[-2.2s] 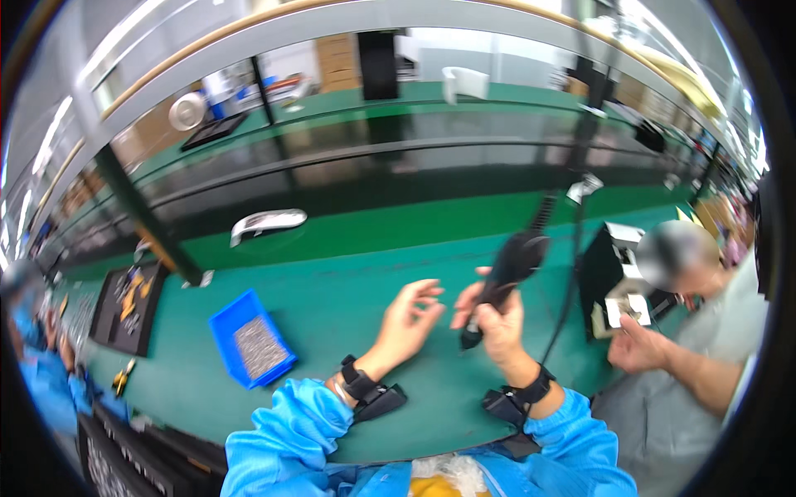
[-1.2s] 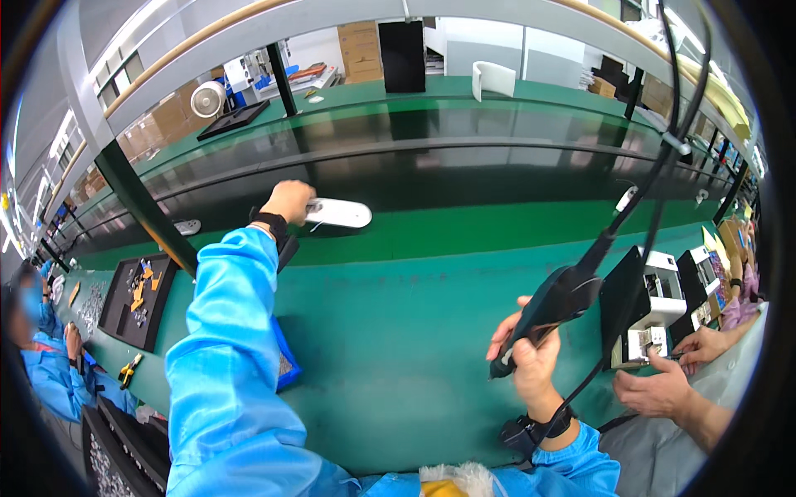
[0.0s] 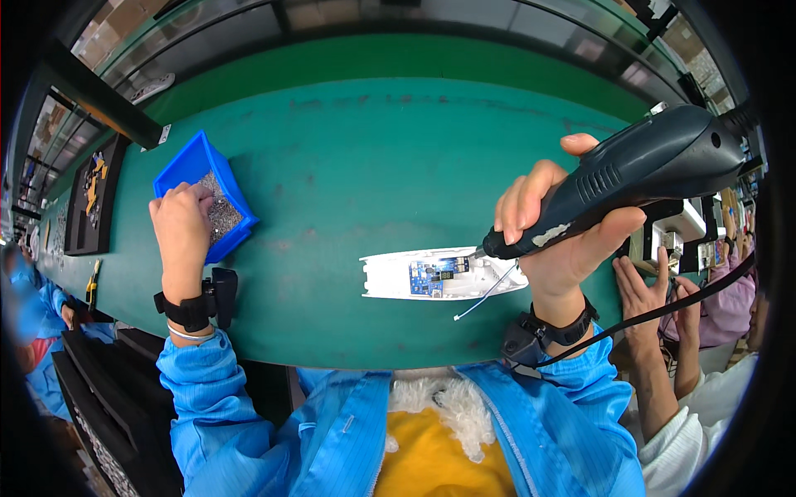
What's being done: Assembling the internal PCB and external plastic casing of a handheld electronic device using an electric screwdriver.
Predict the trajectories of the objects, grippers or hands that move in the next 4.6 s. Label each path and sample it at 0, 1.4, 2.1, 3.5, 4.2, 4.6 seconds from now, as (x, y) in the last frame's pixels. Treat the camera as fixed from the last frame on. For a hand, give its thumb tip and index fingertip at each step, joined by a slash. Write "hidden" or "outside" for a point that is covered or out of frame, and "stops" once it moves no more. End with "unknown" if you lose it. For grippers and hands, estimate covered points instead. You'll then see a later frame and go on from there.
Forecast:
black electric screwdriver: (616, 176) (601, 176) (607, 212) (572, 220) (563, 204) (676, 213)
white casing with circuit board: (443, 273) (439, 271) (433, 279) (404, 282) (402, 281) (477, 159)
left hand: (208, 201)/(204, 198) (414, 290)/(413, 281) (435, 287)/(436, 280) (399, 258)/(381, 253) (398, 254)/(382, 248) (449, 143)/(438, 142)
right hand: (656, 223)/(560, 128) (609, 246)/(514, 144) (685, 277)/(561, 117) (589, 307)/(468, 169) (557, 294)/(448, 179) (708, 284)/(640, 135)

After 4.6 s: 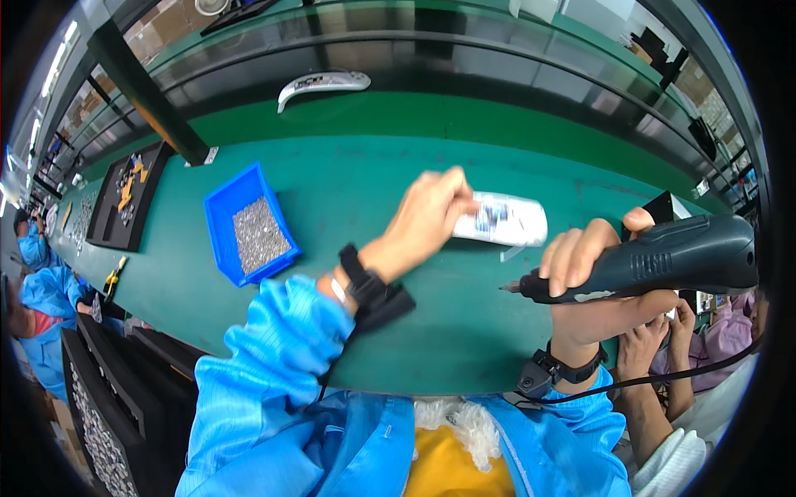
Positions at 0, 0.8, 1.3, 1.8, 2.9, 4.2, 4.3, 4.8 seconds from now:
black electric screwdriver: (647, 261) (648, 245) (648, 253) (648, 241) (627, 237) (602, 235) (601, 237) (592, 229)
white casing with circuit board: (493, 220) (567, 104) stops
white casing with circuit board: (323, 83) (323, 83) (323, 83) (323, 83) (323, 83) (467, 304) stops
left hand: (470, 203)/(461, 201) (508, 295)/(506, 278) (505, 300)/(502, 284) (428, 110)/(422, 60) (273, 234)/(269, 209) (425, 315)/(426, 308) (434, 315)/(435, 309) (435, 313)/(435, 307)
right hand: (677, 315)/(619, 202) (654, 286)/(603, 210) (650, 292)/(601, 217) (646, 282)/(595, 213) (645, 278)/(580, 196) (626, 278)/(551, 200) (626, 280)/(553, 200) (594, 281)/(528, 206)

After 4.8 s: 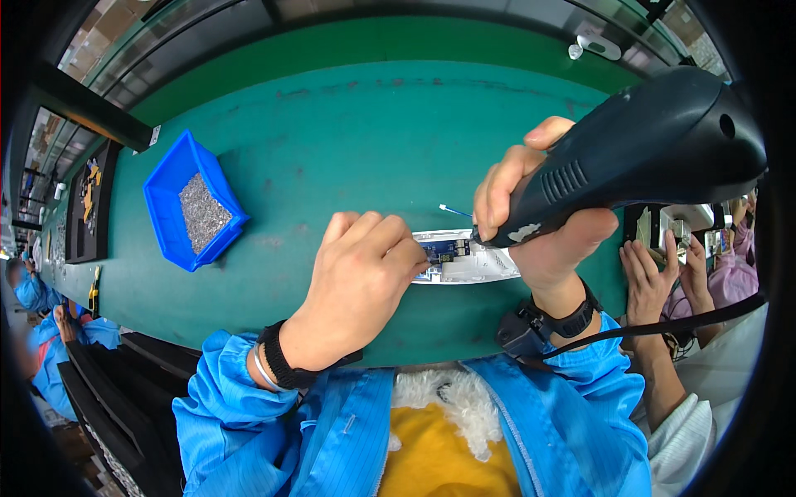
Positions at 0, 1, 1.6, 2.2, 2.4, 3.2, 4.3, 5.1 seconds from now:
black electric screwdriver: (622, 159) (614, 202) (561, 193) (559, 195) (563, 203) (681, 252) hidden hidden
white casing with circuit board: (448, 257) (450, 253) (439, 252) (444, 252) (452, 250) (459, 210) (496, 39) (496, 39)
left hand: (416, 269)/(414, 263) (425, 275)/(421, 267) (394, 246)/(383, 238) (390, 245)/(385, 239) (394, 244)/(386, 237) (412, 186)/(402, 182) (476, 267)/(466, 256) (264, 159)/(247, 134)
right hand: (631, 237)/(524, 125) (665, 305)/(521, 114) (595, 283)/(450, 130) (586, 294)/(447, 126) (603, 295)/(462, 132) (667, 328)/(578, 127) (647, 224)/(578, 131) (617, 169)/(561, 110)

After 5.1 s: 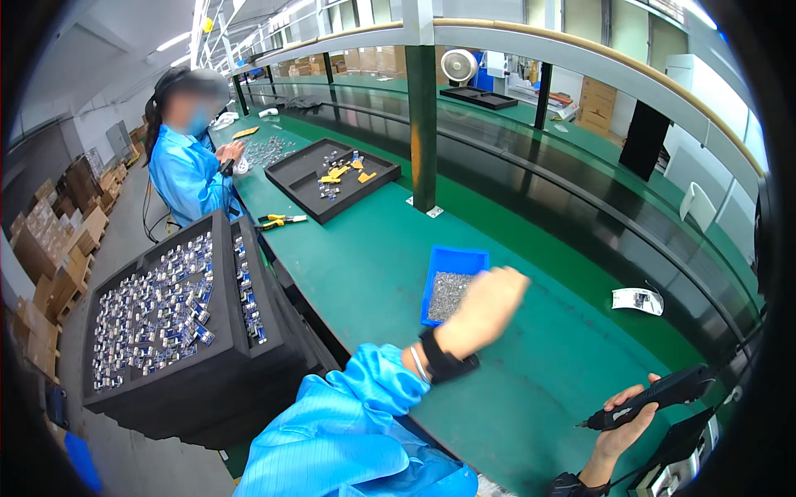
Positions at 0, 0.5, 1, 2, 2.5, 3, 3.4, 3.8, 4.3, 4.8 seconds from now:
black electric screwdriver: (653, 398) (662, 376) (685, 370) (675, 377) stops
left hand: (517, 310)/(523, 291) (461, 295)/(464, 295) (445, 287)/(444, 283) (454, 278)/(446, 268) (454, 276)/(448, 265) (447, 272)/(441, 262) (446, 270)/(437, 259) (440, 253)/(433, 243) (432, 242)/(426, 218) (439, 253)/(426, 228)
right hand: (659, 405)/(653, 374) (685, 400)/(684, 374) (650, 392)/(648, 389) (640, 384)/(636, 385) (636, 381)/(633, 382) (635, 381)/(631, 383) (632, 378)/(631, 378) (632, 371)/(631, 373) stops

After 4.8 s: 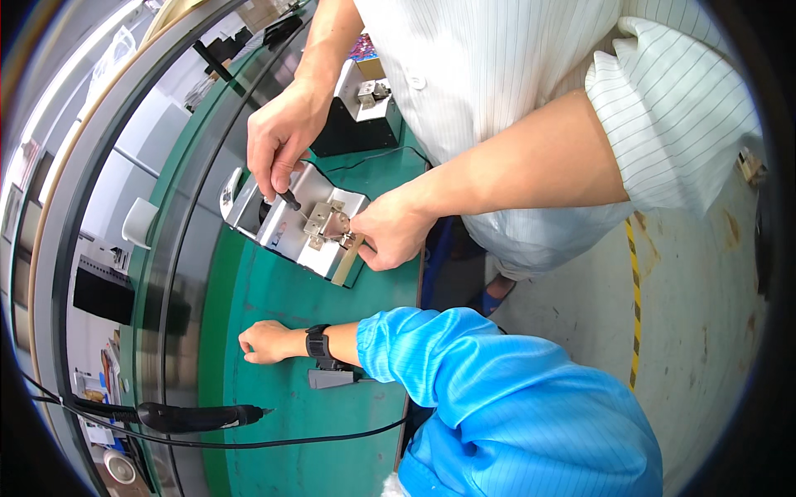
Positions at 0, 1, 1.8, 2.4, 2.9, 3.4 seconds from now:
black electric screwdriver: (199, 416) (199, 416) (205, 397) (177, 448) stops
right hand: (251, 358)/(253, 351) (250, 335)/(246, 330) (253, 298)/(252, 314) (240, 280)/(233, 284) outside outside

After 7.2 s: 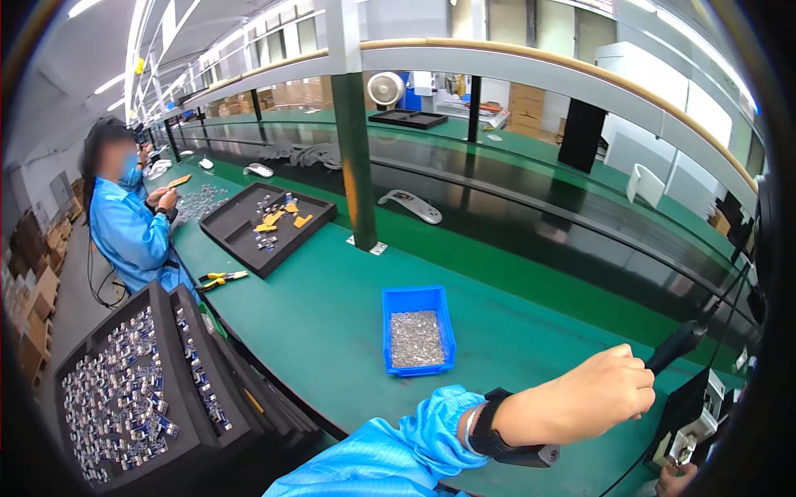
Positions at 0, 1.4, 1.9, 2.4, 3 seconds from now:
black electric screwdriver: (672, 348) (672, 348) (672, 348) (672, 348) (701, 366)
white casing with circuit board: (410, 205) (410, 205) (410, 205) (410, 205) (484, 240)

